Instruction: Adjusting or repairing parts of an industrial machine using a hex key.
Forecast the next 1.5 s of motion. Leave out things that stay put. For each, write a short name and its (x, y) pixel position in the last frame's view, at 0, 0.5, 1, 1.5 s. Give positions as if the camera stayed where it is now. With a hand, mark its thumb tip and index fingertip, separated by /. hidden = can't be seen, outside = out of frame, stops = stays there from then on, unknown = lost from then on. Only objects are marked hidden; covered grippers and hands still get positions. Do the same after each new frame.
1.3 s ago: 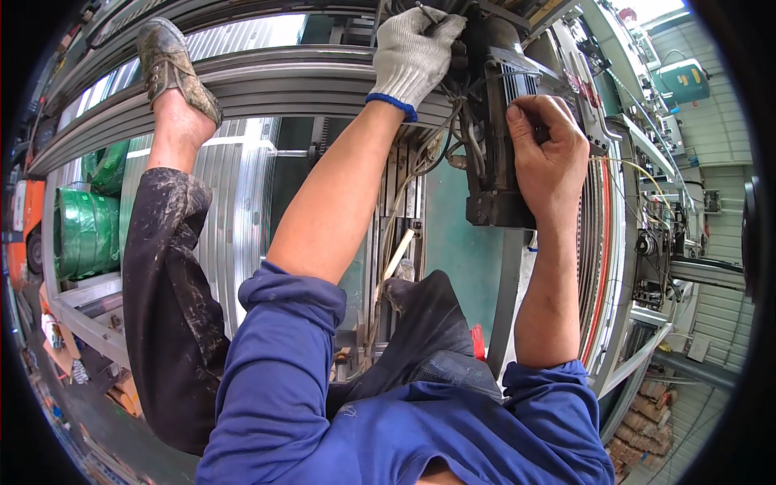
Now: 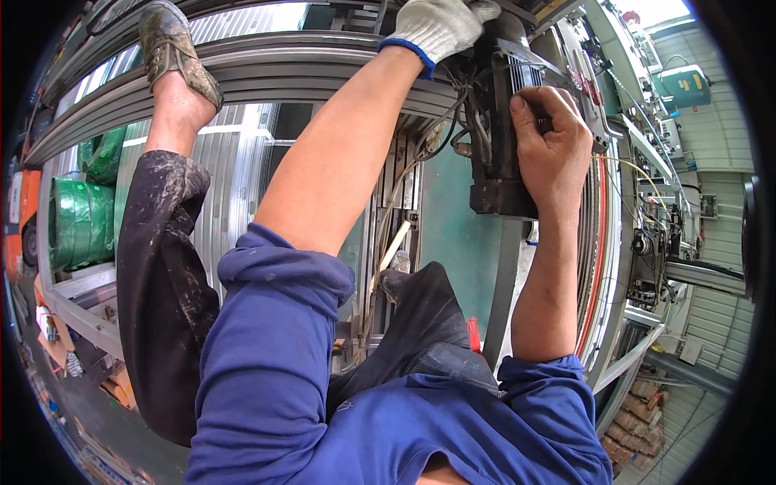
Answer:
metal hex key: hidden hidden (420, 18) (423, 35)
left hand: (500, 8)/(480, 7) (506, 2)/(488, 0) outside (400, 17)/(384, 11)

